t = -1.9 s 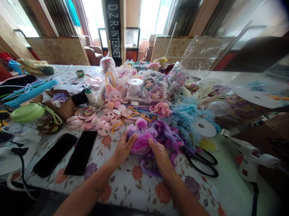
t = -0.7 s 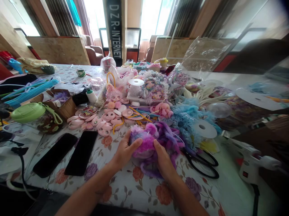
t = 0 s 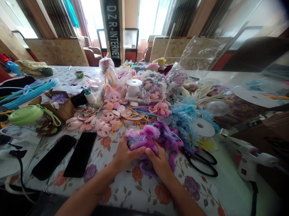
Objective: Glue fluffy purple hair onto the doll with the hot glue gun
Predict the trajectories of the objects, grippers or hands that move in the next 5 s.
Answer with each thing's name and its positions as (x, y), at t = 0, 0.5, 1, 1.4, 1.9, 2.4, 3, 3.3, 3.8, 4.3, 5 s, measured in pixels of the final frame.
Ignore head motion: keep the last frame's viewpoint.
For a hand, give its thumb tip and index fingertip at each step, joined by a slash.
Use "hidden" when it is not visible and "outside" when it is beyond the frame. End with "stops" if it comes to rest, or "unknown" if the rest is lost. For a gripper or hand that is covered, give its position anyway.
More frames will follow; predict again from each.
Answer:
doll with fluffy pink-purple hair and pom-poms: (142, 140) (142, 142) (143, 141) (142, 140) (142, 141) (144, 140) (144, 140) (144, 139) (143, 135) (140, 135) (139, 134)
left hand: (145, 146)/(137, 134) (140, 139)/(138, 132) (145, 147)/(138, 131) (145, 147)/(138, 134) (135, 134)/(138, 131) (145, 147)/(138, 128) (145, 146)/(140, 133) (140, 139)/(139, 131) (137, 138)/(139, 131) (147, 149)/(137, 125) (131, 130)/(137, 130)
right hand: (145, 146)/(142, 137) (146, 143)/(142, 137) (146, 146)/(142, 136) (145, 144)/(141, 139) (148, 140)/(142, 138) unknown

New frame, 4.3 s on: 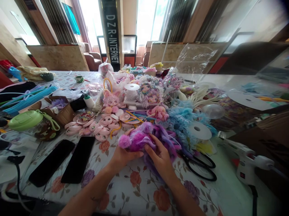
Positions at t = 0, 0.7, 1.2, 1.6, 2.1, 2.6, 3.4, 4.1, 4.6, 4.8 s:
doll with fluffy pink-purple hair and pom-poms: (138, 139) (137, 138) (133, 136) (133, 136) (131, 135) (131, 134) (136, 140) (137, 142) (137, 139) (137, 139)
long fluffy purple yarn: (167, 142) (167, 142) (161, 136) (158, 136) (157, 137) (160, 142) stops
left hand: (144, 153)/(134, 128) (129, 134)/(134, 134) (130, 138)/(128, 130) (129, 136)/(126, 128) (127, 134)/(127, 131) (125, 133)/(125, 128) (131, 134)/(134, 133) (129, 135)/(129, 132) (134, 141)/(134, 134) (135, 144)/(134, 134)
right hand: (146, 144)/(147, 134) (145, 146)/(147, 133) (139, 149)/(140, 144) (148, 146)/(145, 148) (148, 150)/(147, 151) (133, 172)/(131, 180) (142, 144)/(145, 135) (142, 145)/(145, 136) (143, 143)/(145, 132) (144, 142)/(145, 132)

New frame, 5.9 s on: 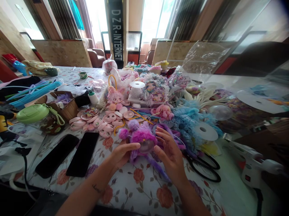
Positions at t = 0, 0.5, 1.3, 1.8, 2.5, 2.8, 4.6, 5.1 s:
doll with fluffy pink-purple hair and pom-poms: (141, 137) (140, 139) (139, 138) (137, 137) (133, 132) (133, 132) (134, 133) (133, 131)
white hot glue gun: (253, 163) (253, 163) (253, 163) (253, 163) (253, 163) (253, 163) (254, 164) (212, 165)
long fluffy purple yarn: (171, 137) (171, 137) (171, 137) (171, 137) (165, 142) stops
left hand: (141, 144)/(142, 136) (140, 139)/(143, 138) (138, 136)/(143, 137) (142, 141)/(143, 140) (134, 134)/(130, 142) (135, 133)/(133, 146) (137, 136)/(134, 132) (136, 132)/(134, 131)
right hand: (156, 145)/(156, 135) (148, 150)/(142, 148) (144, 148)/(139, 141) (146, 150)/(143, 136) (130, 149)/(131, 158) (128, 149)/(131, 160) (246, 174)/(257, 175) unknown

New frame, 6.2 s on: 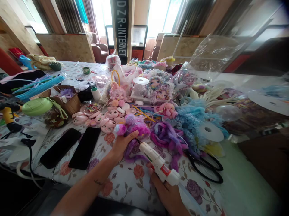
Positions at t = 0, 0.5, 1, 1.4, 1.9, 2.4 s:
right hand: (149, 168)/(148, 168) (149, 168)/(151, 177) (150, 169)/(151, 175) (151, 168)/(153, 180) unknown

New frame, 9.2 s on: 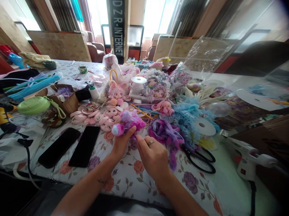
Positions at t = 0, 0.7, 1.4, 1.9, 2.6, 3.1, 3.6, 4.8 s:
doll with fluffy pink-purple hair and pom-poms: (130, 122) (132, 125) (133, 126) (135, 126) (136, 128) (136, 128) (136, 128) (140, 131)
left hand: (135, 126)/(131, 122) (136, 127)/(131, 120) (137, 128)/(134, 121) (137, 127)/(135, 120) (141, 133)/(137, 121) (141, 134)/(137, 122) (140, 133)/(136, 123) (142, 135)/(139, 126)
right hand: (141, 140)/(136, 136) (141, 133)/(143, 136) (143, 133)/(145, 135) (143, 132)/(146, 135) (145, 133)/(147, 136) (145, 132)/(147, 136) (144, 133)/(146, 136) (147, 138)/(149, 140)

